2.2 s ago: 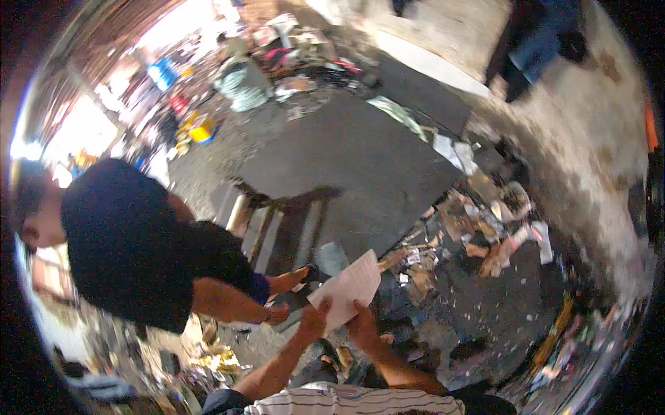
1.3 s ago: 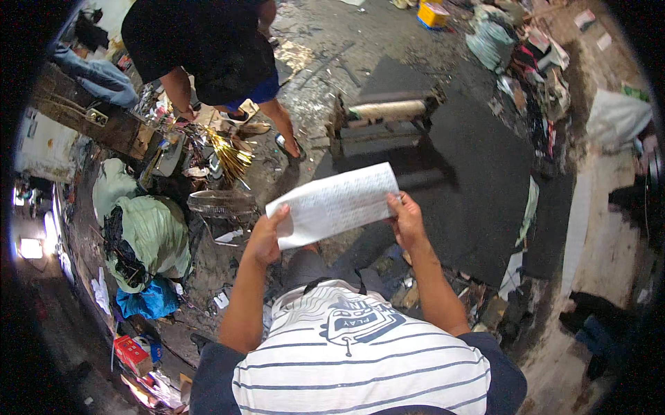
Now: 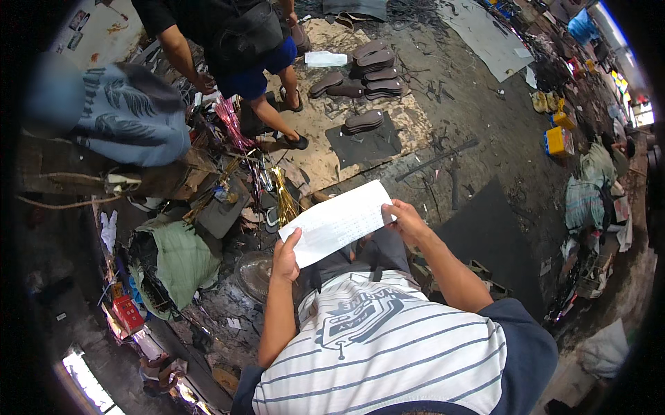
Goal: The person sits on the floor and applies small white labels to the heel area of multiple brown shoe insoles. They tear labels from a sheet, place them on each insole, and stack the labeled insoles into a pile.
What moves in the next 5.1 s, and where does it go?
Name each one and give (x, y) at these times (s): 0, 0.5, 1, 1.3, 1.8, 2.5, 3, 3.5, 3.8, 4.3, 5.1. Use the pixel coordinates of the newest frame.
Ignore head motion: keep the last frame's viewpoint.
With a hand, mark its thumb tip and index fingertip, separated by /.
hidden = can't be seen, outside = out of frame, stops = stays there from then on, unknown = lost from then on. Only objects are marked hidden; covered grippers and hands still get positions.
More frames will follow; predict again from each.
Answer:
white label sheet: (337, 222) (330, 131) (336, 105) (330, 53) (312, 61) (275, 30) (292, 63) (323, 67) (325, 76) (328, 73) (325, 50)
stack of brown insoles: (346, 91) (346, 91) (346, 91) (346, 91) (346, 91) (346, 91) (349, 100) (350, 107) (360, 122) (359, 121) (347, 96)
left hand: (297, 231)/(304, 224) (295, 121)/(301, 124) (303, 87)/(311, 91) (318, 43)/(326, 49) (279, 44)/(291, 46) (259, 26)/(266, 33) (281, 54)/(285, 59) (313, 60)/(311, 66) (319, 71)/(316, 73) (321, 70)/(318, 71) (323, 51)/(330, 53)
right hand: (383, 204)/(380, 203) (378, 126)/(377, 128) (382, 110)/(381, 113) (393, 50)/(396, 48) (356, 54)/(354, 62) (319, 30)/(322, 34) (349, 99)/(353, 108) (343, 103)/(360, 113) (348, 121)/(365, 126) (349, 120)/(364, 126) (327, 59)/(331, 58)

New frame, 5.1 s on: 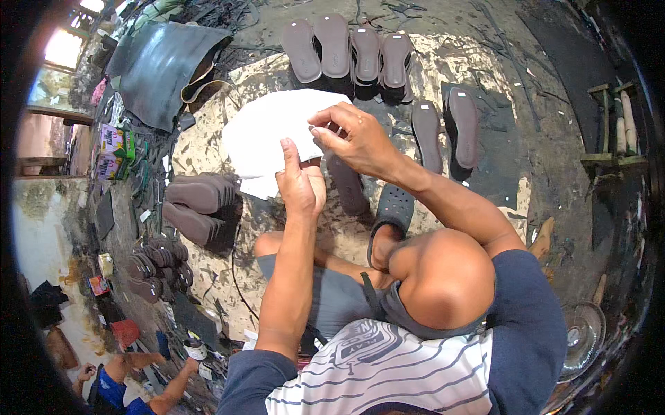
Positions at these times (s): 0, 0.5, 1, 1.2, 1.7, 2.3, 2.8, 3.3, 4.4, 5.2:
white label sheet: (279, 133) (310, 139) (302, 142) (302, 140) (299, 140) (297, 131) (289, 134) (305, 133) (364, 201) (356, 180)
brown insole: (348, 187) (348, 187) (348, 187) (348, 187) (348, 187) (348, 187) (348, 187) (348, 187) (348, 187) (394, 138)
left hand: (282, 140)/(291, 123) (323, 146)/(310, 134) (330, 144)/(315, 135) (328, 142)/(316, 134) (329, 143)/(316, 133) (330, 135)/(327, 128) (331, 137)/(325, 127) (328, 139)/(321, 131) (368, 207)/(367, 203) (350, 189)/(349, 184)
right hand: (318, 135)/(315, 123) (338, 134)/(340, 126) (338, 136)/(341, 132) (340, 131)/(343, 129) (334, 136)/(336, 130) (340, 126)/(338, 125) (335, 127)/(335, 124) (340, 135)/(350, 99) (350, 127)/(357, 123) (395, 120)/(404, 107)

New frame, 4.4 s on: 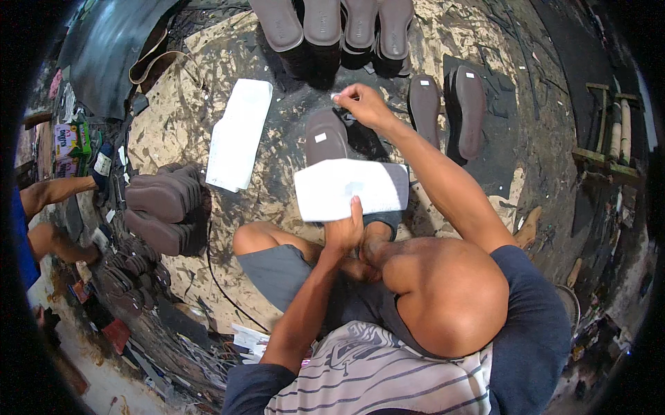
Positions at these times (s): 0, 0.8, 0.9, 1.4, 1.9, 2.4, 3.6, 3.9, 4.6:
white label sheet: (351, 190) (347, 167) (343, 163) (303, 140) (290, 145) (276, 143) (230, 155) (218, 149) (244, 21)
brown insole: (326, 140) (387, 116) (417, 121) (429, 113) stops
small white label: hidden hidden hidden hidden hidden (363, 95) (345, 111) (350, 113) (350, 112)
left hand: (356, 199)/(354, 191) (336, 180)/(333, 170) (311, 173)/(317, 158) (295, 150)/(298, 133) (336, 139)/(328, 132) (282, 146)/(273, 142) (225, 184)/(229, 177) (210, 181)/(214, 171) (159, 64)/(188, 16)
right hand: (335, 101)/(342, 94) (389, 95)/(399, 79) (419, 85)/(431, 71) (335, 133)/(336, 124) (342, 129)/(343, 124) (370, 95)/(371, 95) (344, 112)/(350, 113) (352, 111)/(356, 114) (345, 116)/(349, 116)

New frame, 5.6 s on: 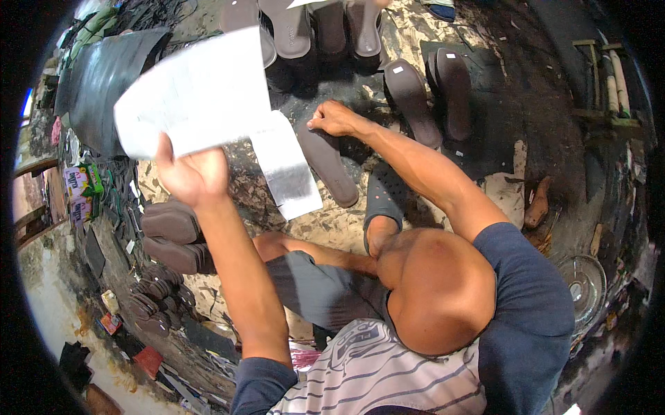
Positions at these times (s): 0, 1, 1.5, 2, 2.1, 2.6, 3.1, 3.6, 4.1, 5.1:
white label sheet: (195, 95) (260, 164) (241, 177) (230, 190) (229, 181) (236, 174) stops
stack of brown insoles: (412, 106) (412, 106) (412, 106) (412, 106) (412, 106) (412, 106) (406, 101) (418, 105) (405, 19) (406, 21)
stack of brown insoles: (453, 93) (453, 93) (453, 93) (453, 93) (453, 93) (453, 93) (437, 102) (473, 98) (436, 29) (438, 24)
brown insole: hidden (339, 190) (339, 190) (339, 190) (339, 190) (352, 145) (411, 91) (410, 45) (407, 11) (408, 16)
small white label: (311, 123) (403, 70) (403, 70) (403, 70) (403, 70) (403, 70) hidden hidden hidden hidden
small white label: hidden hidden hidden (313, 119) (315, 126) (330, 107) (399, 62) (400, 21) outside outside
left hand: (161, 133)/(168, 104) (265, 168)/(257, 152) (283, 162)/(269, 150) (228, 188)/(232, 180) (229, 190)/(241, 183) (342, 149)/(331, 143) (419, 113)/(387, 110) (402, 141)/(386, 95) (404, 26)/(388, 29) (183, 246)/(193, 248)
right hand: (308, 126)/(322, 127) (318, 113)/(315, 105) (289, 141)/(291, 134) (314, 117)/(321, 118) (314, 126)/(320, 123) (336, 125)/(341, 112) (446, 97)/(459, 100) (462, 125)/(497, 103) (438, 25)/(436, 34) (471, 52)/(475, 48)

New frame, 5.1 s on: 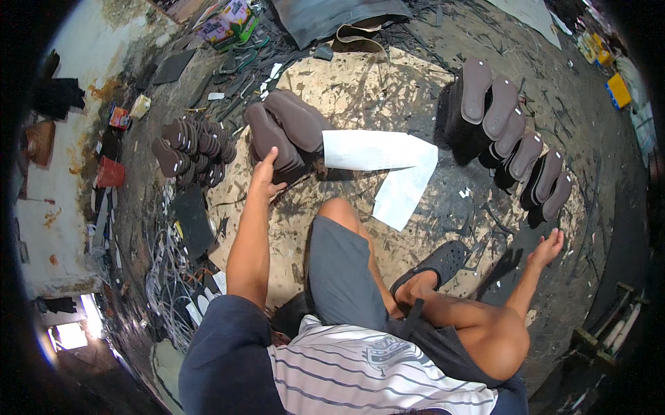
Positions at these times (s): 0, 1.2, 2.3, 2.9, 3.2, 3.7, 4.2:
stack of brown insoles: (270, 137) (250, 134) (480, 215) (482, 219) (481, 217) (504, 237) (454, 224)
stack of brown insoles: (298, 119) (298, 119) (307, 129) (293, 143) (255, 136) (435, 217) (426, 205)
left hand: (278, 144)/(272, 154) (254, 145)/(247, 144) (284, 127)/(309, 121) (293, 154)/(290, 120) (261, 135)/(229, 115) (428, 233)/(437, 190) (440, 204)/(422, 194)
right hand: (559, 230)/(562, 230) (564, 213)/(572, 202) (480, 241)/(506, 211) (478, 243)/(511, 214) (476, 239)/(506, 212) (490, 248)/(526, 236) (467, 225)/(471, 225)

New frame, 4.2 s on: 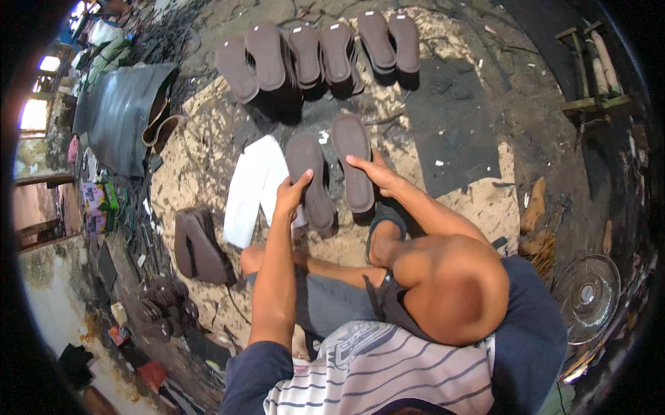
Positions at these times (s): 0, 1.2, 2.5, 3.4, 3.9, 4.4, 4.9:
white label sheet: (245, 195) (311, 174) (333, 140) (299, 138) (297, 161) (286, 144) (298, 144)
stack of brown insoles: (353, 163) (352, 191) stops
stack of brown insoles: (310, 181) (323, 202) stops
left hand: (314, 170)/(304, 173) (295, 195)/(297, 169) (288, 163)/(301, 151) (322, 140)/(318, 133) (314, 163)/(315, 155) (270, 149)/(274, 139) (289, 145)/(293, 135)
right hand: (353, 158)/(368, 147) (344, 139)/(337, 127) (392, 122)/(387, 120) (341, 137)/(342, 128) (335, 161)/(337, 153) (379, 111)/(374, 105) (363, 123)/(361, 114)

